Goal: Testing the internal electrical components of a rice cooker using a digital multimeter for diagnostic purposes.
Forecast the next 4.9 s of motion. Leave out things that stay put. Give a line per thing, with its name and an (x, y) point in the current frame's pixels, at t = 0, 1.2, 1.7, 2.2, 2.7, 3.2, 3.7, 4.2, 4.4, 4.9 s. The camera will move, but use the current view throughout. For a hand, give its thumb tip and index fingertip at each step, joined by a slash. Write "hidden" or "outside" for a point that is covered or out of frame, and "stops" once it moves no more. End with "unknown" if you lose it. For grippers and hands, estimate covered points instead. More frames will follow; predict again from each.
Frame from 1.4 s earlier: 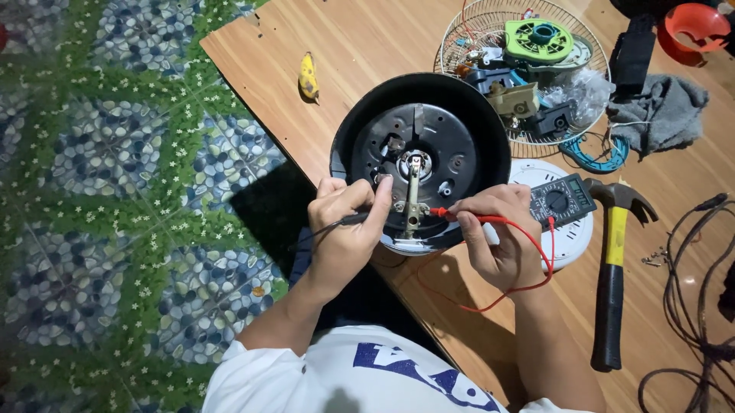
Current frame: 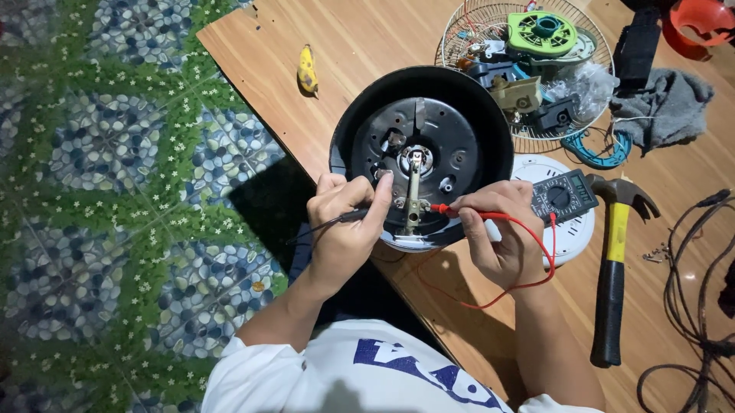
red multimeter probe: (459, 211) (460, 211) (458, 212) (458, 211) (451, 219) (425, 225) (430, 165) (442, 160) stops
right hand: (467, 214)/(452, 204) (468, 215)/(454, 206) (468, 214)/(454, 207) (468, 213)/(453, 206) (452, 240)/(439, 215) (426, 244)/(408, 225) (426, 186)/(407, 162) (431, 190)/(424, 166) (431, 190)/(425, 167) (439, 193)/(431, 167)

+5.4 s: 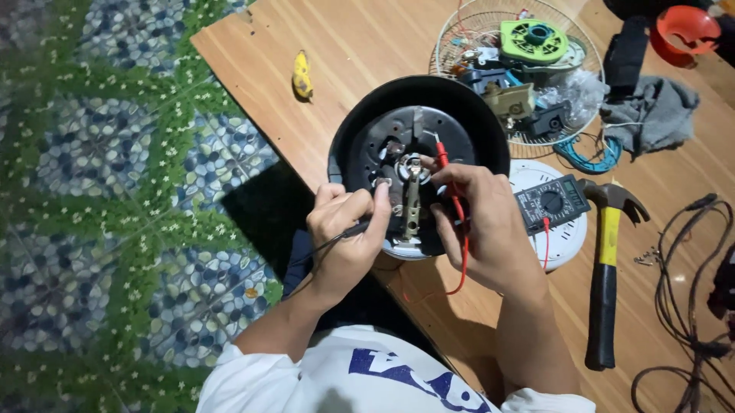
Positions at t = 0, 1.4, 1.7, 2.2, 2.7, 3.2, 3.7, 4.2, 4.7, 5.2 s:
red multimeter probe: (447, 170) (464, 218) (462, 220) (461, 220) (460, 220) (458, 221) (458, 220) (459, 220) (467, 211) (482, 201)
right hand: (436, 209)/(433, 177) (464, 225)/(457, 216) (460, 226)/(452, 216) (459, 226)/(450, 215) (460, 226)/(451, 217) (459, 226)/(452, 218) (459, 225)/(451, 215) (460, 226)/(449, 216) (470, 215)/(462, 208) (491, 199)/(481, 195)

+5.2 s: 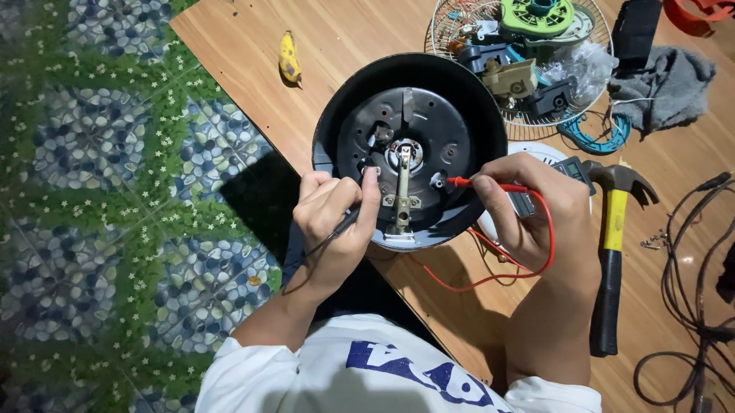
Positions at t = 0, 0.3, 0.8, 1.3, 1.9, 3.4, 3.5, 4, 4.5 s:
red multimeter probe: (478, 185) (477, 190) (491, 167) (493, 161) (475, 183) (448, 203) stops
black multimeter probe: (347, 221) (345, 221) (345, 223) (344, 225) (341, 227) (346, 227) (342, 227) (331, 228) (338, 228)
left hand: (375, 169)/(365, 216) (373, 174)/(365, 210) (371, 176)/(363, 213) (375, 179)/(364, 216) (373, 182)/(360, 222) (374, 185)/(362, 222) (371, 184)/(359, 223) (359, 183)/(350, 225) (365, 185)/(357, 222)
right hand: (487, 182)/(477, 179) (481, 185)/(482, 185) (498, 163)/(500, 162) (499, 156)/(500, 156) (485, 180)/(485, 178) (449, 209)/(453, 203) (450, 208)/(455, 203) (453, 206)/(459, 200) (457, 203)/(460, 199)

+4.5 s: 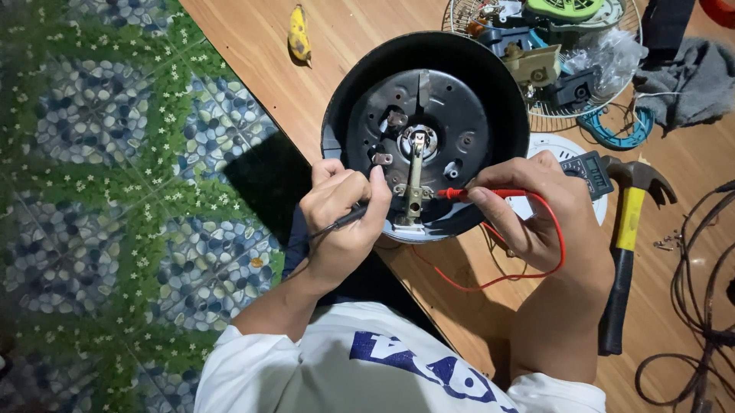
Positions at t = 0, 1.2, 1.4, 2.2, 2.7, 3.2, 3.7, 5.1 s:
black round rice cooker body: (425, 137) (426, 138) (429, 138) (427, 140) (426, 136) (428, 138) (429, 144) (414, 160)
red multimeter probe: (472, 193) (473, 193) (474, 193) (477, 190) (478, 188) (477, 190) (477, 188) (454, 235)
black multimeter probe: (350, 217) (347, 217) (358, 215) (359, 216) (355, 213) (349, 213) (353, 225) (324, 205)
left hand: (380, 172)/(370, 211) (380, 170)/(373, 212) (387, 170)/(377, 212) (388, 161)/(373, 217) (386, 160)/(373, 215) (383, 161)/(371, 218) (376, 165)/(371, 216) (355, 180)/(350, 203)
right hand: (476, 194)/(479, 191) (475, 198)/(480, 191) (477, 195)/(480, 191) (483, 193)/(472, 181) (483, 192)/(472, 181) (483, 192)/(473, 181) (484, 187)/(480, 178) (437, 235)/(447, 229)

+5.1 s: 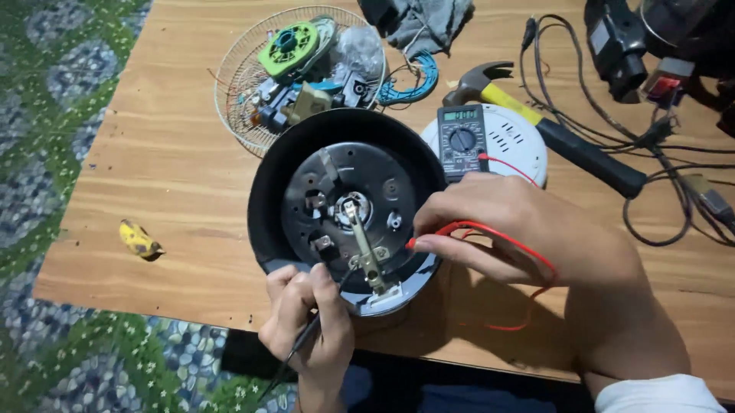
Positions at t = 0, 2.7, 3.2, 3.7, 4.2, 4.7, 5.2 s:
black round rice cooker body: (348, 211) (336, 218) (326, 218) (342, 212) (336, 217) stops
red multimeter probe: (436, 234) hidden hidden hidden (427, 235) (416, 248) (413, 250)
left hand: (320, 273)/(334, 294) (327, 257)/(334, 295) (323, 258)/(326, 299) (337, 256)/(339, 293) (330, 260)/(334, 295) stops

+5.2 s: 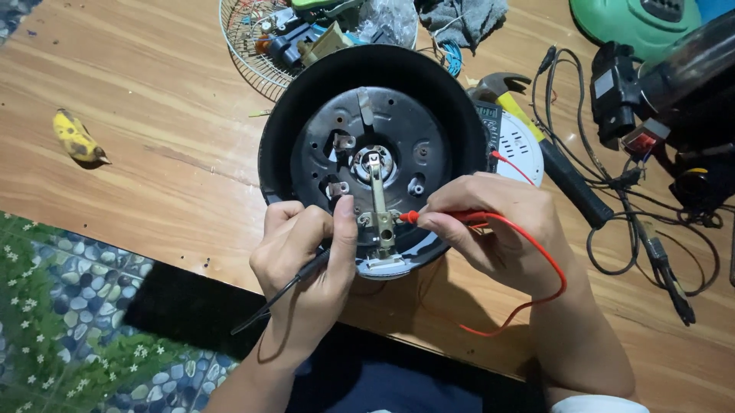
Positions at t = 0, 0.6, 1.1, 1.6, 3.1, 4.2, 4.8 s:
red multimeter probe: (444, 216) (445, 215) (445, 215) (443, 218) (477, 177) (452, 210) (450, 211)
left hand: (351, 204)/(350, 240) (347, 205)/(345, 241) (344, 205)/(343, 242) (344, 204)/(344, 237) (322, 189)/(323, 240) (361, 202)/(354, 236) (361, 205)/(352, 239)
right hand: (422, 222)/(431, 217) (422, 221)/(430, 214) (423, 220)/(431, 215) (419, 224)/(429, 219) (460, 171)/(468, 171) (434, 211)/(442, 211) (434, 208)/(440, 210)

